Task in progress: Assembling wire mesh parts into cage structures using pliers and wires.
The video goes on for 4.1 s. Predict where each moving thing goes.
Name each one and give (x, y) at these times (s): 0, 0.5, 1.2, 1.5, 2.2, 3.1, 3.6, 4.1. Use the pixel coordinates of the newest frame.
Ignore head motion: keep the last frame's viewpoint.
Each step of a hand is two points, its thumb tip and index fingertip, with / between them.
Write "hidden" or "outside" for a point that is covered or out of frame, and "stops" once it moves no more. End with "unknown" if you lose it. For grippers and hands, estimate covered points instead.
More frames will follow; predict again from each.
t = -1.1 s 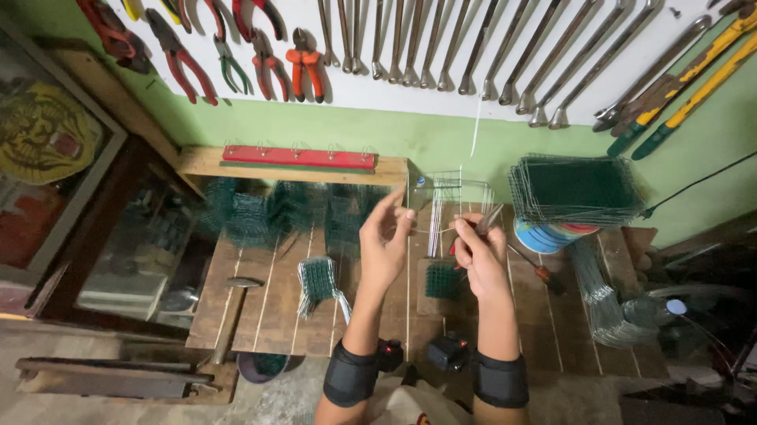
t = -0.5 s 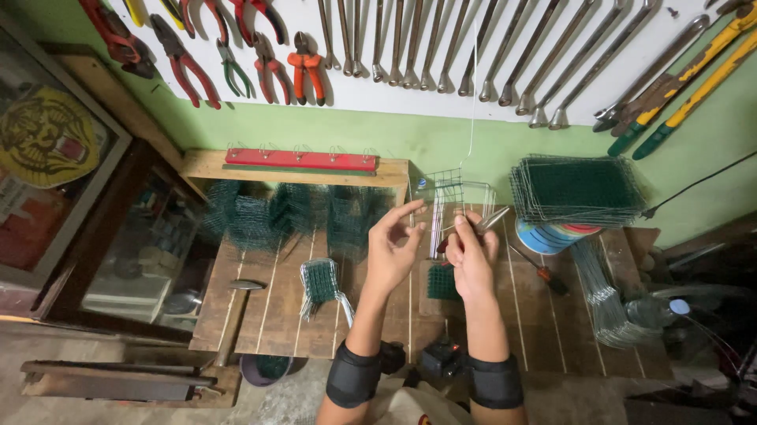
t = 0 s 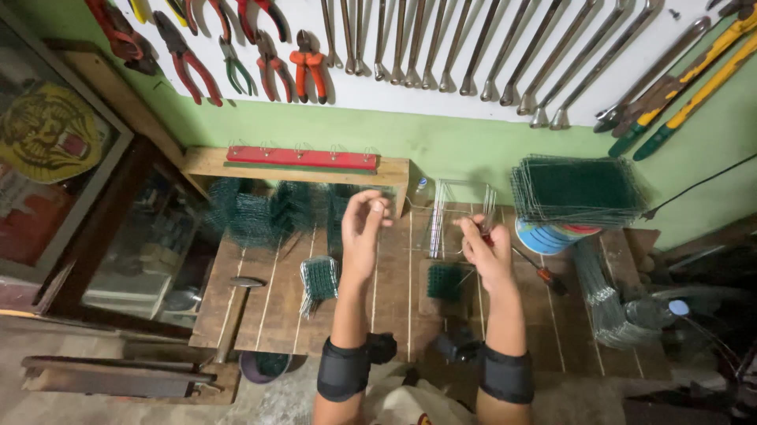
red-handled pliers: (487, 234) (471, 223) (470, 231) (471, 228) (456, 230) (412, 242) (420, 230) (423, 234)
wire mesh panel with long wire attached: (420, 222) (420, 217) (420, 224) (422, 223) (406, 222) (360, 237) (369, 228) (372, 231)
left hand: (381, 208)/(368, 194) (402, 212)/(409, 218) (389, 209)/(409, 221) (389, 210)/(408, 222) (377, 209)/(389, 228) (326, 224)/(337, 239) (344, 223)/(358, 237) (346, 225)/(358, 243)
right hand: (468, 221)/(464, 224) (454, 214)/(451, 213) (461, 216)/(455, 220) (459, 217)/(452, 221) (448, 216)/(443, 219) (401, 230)/(393, 232) (408, 217)/(400, 218) (409, 221)/(402, 222)

